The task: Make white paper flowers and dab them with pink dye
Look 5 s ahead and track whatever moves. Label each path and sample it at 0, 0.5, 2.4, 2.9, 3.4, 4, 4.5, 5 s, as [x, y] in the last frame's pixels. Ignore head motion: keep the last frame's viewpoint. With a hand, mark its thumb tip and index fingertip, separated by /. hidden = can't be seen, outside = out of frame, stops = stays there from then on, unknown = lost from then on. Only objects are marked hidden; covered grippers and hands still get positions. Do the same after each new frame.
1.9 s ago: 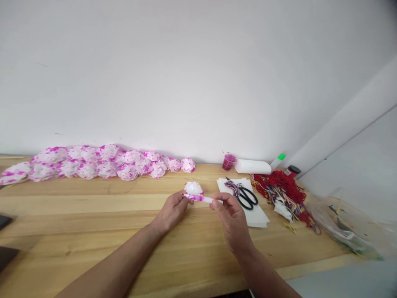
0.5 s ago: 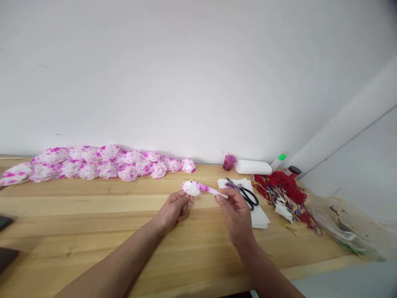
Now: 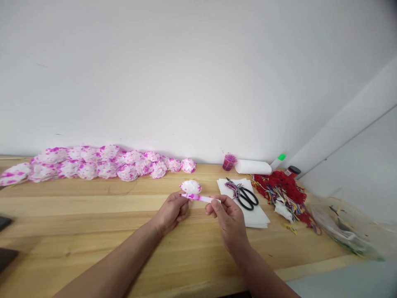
pink-tipped white dye applicator: [204, 199] [207, 196] [208, 194] [206, 195] [207, 196] [205, 200] [211, 192] [206, 195]
right hand: [213, 199]/[211, 200] [217, 191]/[217, 199] [215, 194]/[215, 197] [213, 200]/[212, 195] [214, 200]/[214, 195] [210, 205]/[210, 200] [217, 197]/[218, 192] [214, 201]/[214, 195]

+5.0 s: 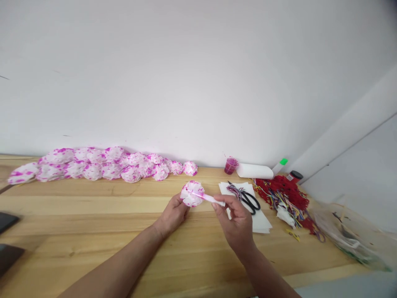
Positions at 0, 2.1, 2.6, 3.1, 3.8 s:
pink-tipped white dye applicator: [209, 198] [206, 199] [235, 169] [238, 162] [234, 164]
right hand: [217, 204]/[216, 198] [215, 206]/[215, 200] [234, 176]/[234, 174] [235, 162]/[238, 159] [185, 196]/[188, 199]

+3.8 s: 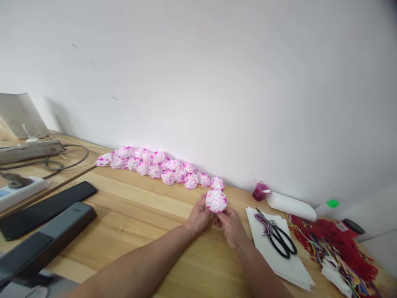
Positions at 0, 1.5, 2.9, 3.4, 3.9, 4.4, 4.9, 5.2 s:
white paper flower with pink dabs: [216, 201] [204, 184] hidden [133, 140] [132, 145] stops
right hand: [214, 210]/[216, 215] [210, 211]/[209, 214] [207, 209]/[207, 215] [207, 209]/[207, 214] [207, 208]/[207, 214] [207, 209]/[207, 215] [211, 211]/[209, 214] [209, 213]/[210, 219]

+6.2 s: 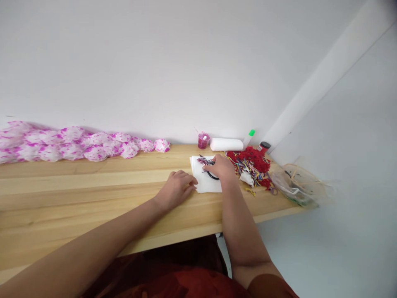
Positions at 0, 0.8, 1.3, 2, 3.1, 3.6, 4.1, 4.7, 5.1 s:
white tissue paper sheet: [203, 179] [202, 179] [181, 170] [116, 213] [125, 202] [130, 211] [134, 208] [143, 206] [143, 209]
bundle of purple and white strings: [205, 161] [205, 161] [205, 161] [199, 155] [196, 159] stops
left hand: [193, 186]/[195, 186] [197, 178]/[201, 181] [163, 163]/[164, 163] [92, 190]/[92, 188] [107, 207]/[106, 203] [115, 218]/[116, 217] [118, 210]/[120, 208] [118, 221]/[122, 219] [124, 214]/[126, 217]
right hand: [204, 167]/[213, 162] [205, 165]/[212, 159] [205, 161]/[213, 157] [200, 156]/[200, 154] [154, 197]/[150, 197] [150, 223]/[151, 219] [153, 212]/[151, 212] [166, 219]/[151, 221] [159, 216]/[160, 215]

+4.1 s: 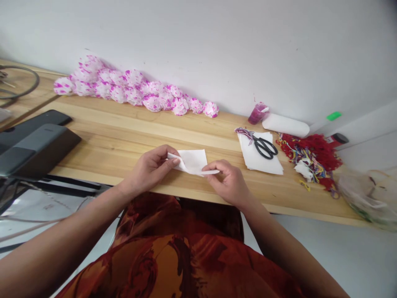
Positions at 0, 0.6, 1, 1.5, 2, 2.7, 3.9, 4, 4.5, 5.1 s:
left hand: [181, 159]/[180, 158] [178, 169]/[179, 168] [183, 165]/[182, 167] [188, 153]/[185, 156] [188, 150]/[185, 155] [187, 147]/[183, 151] [182, 141]/[182, 146] stops
right hand: [207, 171]/[205, 171] [217, 181]/[206, 178] [212, 176]/[212, 176] [214, 164]/[221, 170] [213, 159]/[226, 165] stops

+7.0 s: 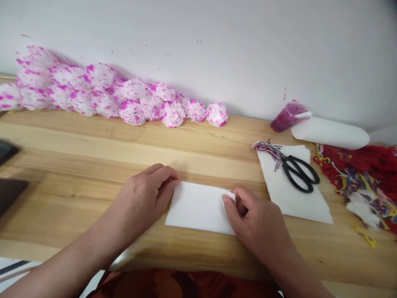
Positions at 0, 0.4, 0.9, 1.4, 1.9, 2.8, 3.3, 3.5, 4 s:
white tissue paper sheet: [200, 208] [211, 210] [216, 211] [206, 235] [207, 230] [203, 243] [209, 259] [213, 225] [225, 178]
left hand: [177, 181]/[179, 184] [196, 206]/[212, 201] [198, 209]/[214, 200] [185, 226]/[206, 221] [181, 236]/[204, 222] [171, 254]/[197, 239] unknown
right hand: [227, 198]/[239, 210] [228, 197]/[237, 209] [237, 200]/[233, 201] [238, 217]/[235, 213] [231, 229]/[224, 218] [197, 284]/[193, 264] [234, 267]/[230, 258] [243, 209]/[234, 198] [249, 162]/[243, 160]

